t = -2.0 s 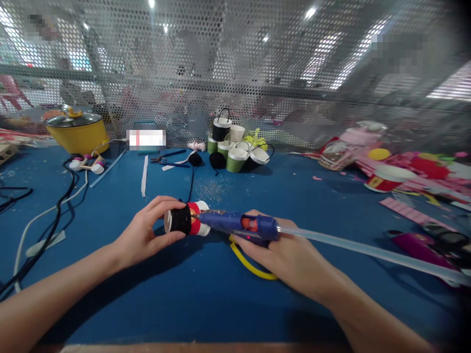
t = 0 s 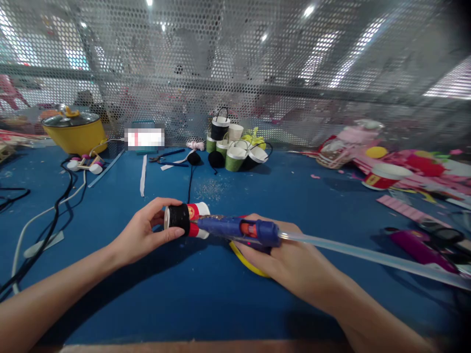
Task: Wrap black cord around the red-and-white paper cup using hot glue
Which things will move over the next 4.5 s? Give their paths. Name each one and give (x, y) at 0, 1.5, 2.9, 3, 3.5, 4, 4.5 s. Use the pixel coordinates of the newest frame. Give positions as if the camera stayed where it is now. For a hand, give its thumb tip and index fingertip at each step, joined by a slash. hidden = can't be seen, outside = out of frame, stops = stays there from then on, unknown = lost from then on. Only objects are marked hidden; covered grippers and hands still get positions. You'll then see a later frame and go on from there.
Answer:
red-and-white paper cup wrapped in black cord: (186, 220) (186, 218) (194, 223) (195, 225) (196, 231) (198, 237) (202, 241)
blue hot glue gun: (243, 229) (243, 227) (231, 187) (226, 188) (240, 192) stops
black cord: (191, 183) (191, 183) (191, 183) (191, 183) (193, 185) (202, 199) (196, 190)
left hand: (182, 230)/(181, 207) (182, 231)/(182, 207) (182, 238)/(187, 214) (182, 241)/(188, 215) (185, 247)/(192, 219) (188, 251)/(192, 220) (185, 259)/(197, 229)
right hand: (238, 235)/(244, 246) (242, 232)/(235, 244) (234, 187)/(239, 196) (228, 185)/(231, 195) (181, 195)/(192, 198) (194, 182)/(203, 191) (185, 202)/(199, 209)

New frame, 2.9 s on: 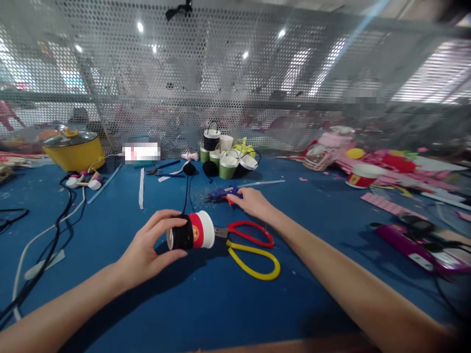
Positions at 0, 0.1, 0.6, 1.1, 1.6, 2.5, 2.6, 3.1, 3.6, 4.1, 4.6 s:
red-and-white paper cup wrapped in black cord: (192, 231) (193, 233) (195, 238) (197, 244) (200, 247) (196, 246) (196, 247) (201, 254) (197, 243) (190, 231) (184, 224)
blue hot glue gun: (225, 195) (220, 197) (231, 200) (231, 200) (231, 200) (231, 200) (231, 200) (231, 200) (226, 199) (231, 190) (235, 228)
black cord: (186, 193) (186, 193) (189, 196) (198, 208) (192, 200) (189, 201) (189, 201) (186, 198) (181, 194) stops
left hand: (182, 247)/(185, 223) (182, 249)/(186, 225) (185, 255)/(190, 227) (188, 258)/(190, 229) (186, 266)/(195, 237) (189, 255)/(187, 229) (190, 256)/(187, 229) (190, 270)/(198, 231) (186, 258)/(190, 224) (179, 245)/(185, 218) (180, 239)/(180, 211)
right hand: (228, 194)/(233, 203) (222, 194)/(226, 203) (179, 206)/(189, 208) (190, 193)/(199, 201) (183, 212)/(196, 218) (185, 216)/(195, 222) (185, 216)/(196, 222) (179, 209)/(188, 214) (236, 209)/(234, 208) (234, 204)/(238, 206) (231, 231)/(236, 240)

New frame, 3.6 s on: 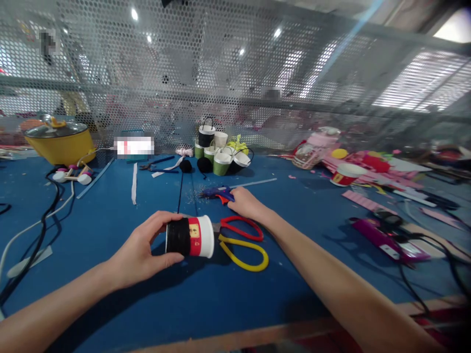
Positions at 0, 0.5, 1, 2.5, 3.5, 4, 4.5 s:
red-and-white paper cup wrapped in black cord: (191, 237) (184, 226) (178, 218) (184, 224) (179, 220) stops
blue hot glue gun: (220, 194) (225, 185) (228, 221) (229, 216) (230, 226) (230, 219) (228, 220)
left hand: (180, 252)/(185, 218) (173, 240)/(179, 212) (174, 233)/(175, 205) (170, 231)/(180, 218) (175, 236)/(174, 208) (176, 240)/(179, 211) (176, 237)/(175, 209)
right hand: (229, 204)/(227, 203) (228, 199)/(232, 201) (224, 225)/(229, 233) (227, 220)/(224, 230) (228, 232)/(229, 240) (228, 225)/(225, 233) (227, 225)/(222, 234)

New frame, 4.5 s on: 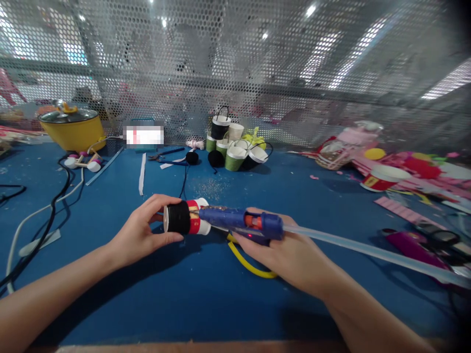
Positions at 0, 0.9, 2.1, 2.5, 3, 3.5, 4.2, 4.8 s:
red-and-white paper cup wrapped in black cord: (187, 218) (192, 227) (196, 229) (195, 227) (200, 243) (202, 243) (196, 246) (196, 239)
blue hot glue gun: (243, 222) (240, 216) (238, 191) stops
black cord: (184, 182) (184, 182) (184, 182) (200, 200) (203, 207) (197, 191) stops
left hand: (181, 234)/(182, 204) (182, 241)/(187, 210) (181, 242)/(191, 220) (183, 246)/(187, 209) (189, 262)/(193, 223) (187, 260)/(195, 226) (190, 265)/(191, 218) (185, 267)/(186, 215)
right hand: (240, 226)/(234, 236) (240, 223)/(231, 232) (188, 193)/(194, 207) (190, 190)/(199, 193) (195, 190)/(202, 196) (190, 203)/(199, 211) stops

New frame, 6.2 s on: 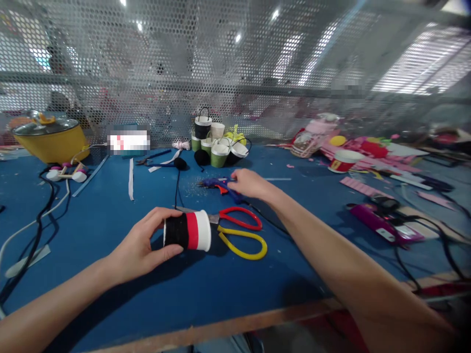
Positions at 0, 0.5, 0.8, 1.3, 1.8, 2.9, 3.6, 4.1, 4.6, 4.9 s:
red-and-white paper cup wrapped in black cord: (188, 230) (184, 225) (181, 219) (173, 214) (175, 215) (179, 219) (180, 218) (179, 218) stops
blue hot glue gun: (218, 183) (218, 175) (222, 182) (223, 207) (222, 209) (225, 206) stops
left hand: (179, 243)/(183, 215) (176, 238)/(179, 211) (173, 231)/(176, 206) (170, 224)/(169, 201) (171, 227)/(171, 202) (171, 230)/(175, 208) (169, 228)/(177, 213) (171, 231)/(176, 210) (171, 227)/(170, 202) (173, 228)/(171, 204)
right hand: (226, 184)/(229, 184) (225, 189)/(225, 189) (219, 195)/(223, 200) (217, 216)/(219, 220) (223, 215)/(221, 223) (225, 211)/(221, 217) (226, 212)/(223, 218) (226, 211)/(224, 221) (225, 218)/(220, 225) (225, 215)/(220, 220)

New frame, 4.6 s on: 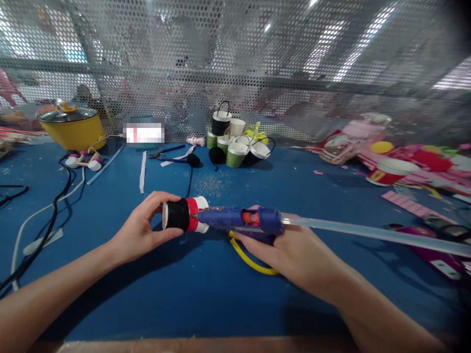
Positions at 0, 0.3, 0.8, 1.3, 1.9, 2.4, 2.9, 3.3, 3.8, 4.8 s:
red-and-white paper cup wrapped in black cord: (185, 215) (187, 216) (191, 222) (190, 221) (190, 224) (197, 237) (199, 238) (199, 236) (192, 229) (199, 248)
blue hot glue gun: (243, 220) (243, 215) (239, 206) (233, 178) hidden hidden (242, 191) (242, 191) (242, 191) hidden
black cord: (191, 181) (191, 181) (191, 181) (191, 181) (192, 190) (198, 200) (194, 186) (194, 186) (189, 186) (194, 200)
left hand: (180, 227)/(180, 201) (181, 229)/(181, 203) (181, 235)/(187, 213) (178, 233)/(186, 214) (181, 238)/(187, 210) (187, 250)/(191, 218) (183, 255)/(194, 229) (186, 254)/(191, 214) (184, 239)/(184, 213) (187, 264)/(201, 231)
right hand: (241, 227)/(235, 233) (241, 223)/(234, 228) (237, 216)/(242, 233) (234, 183)/(241, 194) (185, 188)/(190, 193) (194, 184)/(199, 191) (189, 201)/(196, 207) (191, 201)/(199, 208) (188, 199)/(194, 205) (187, 177)/(188, 181)

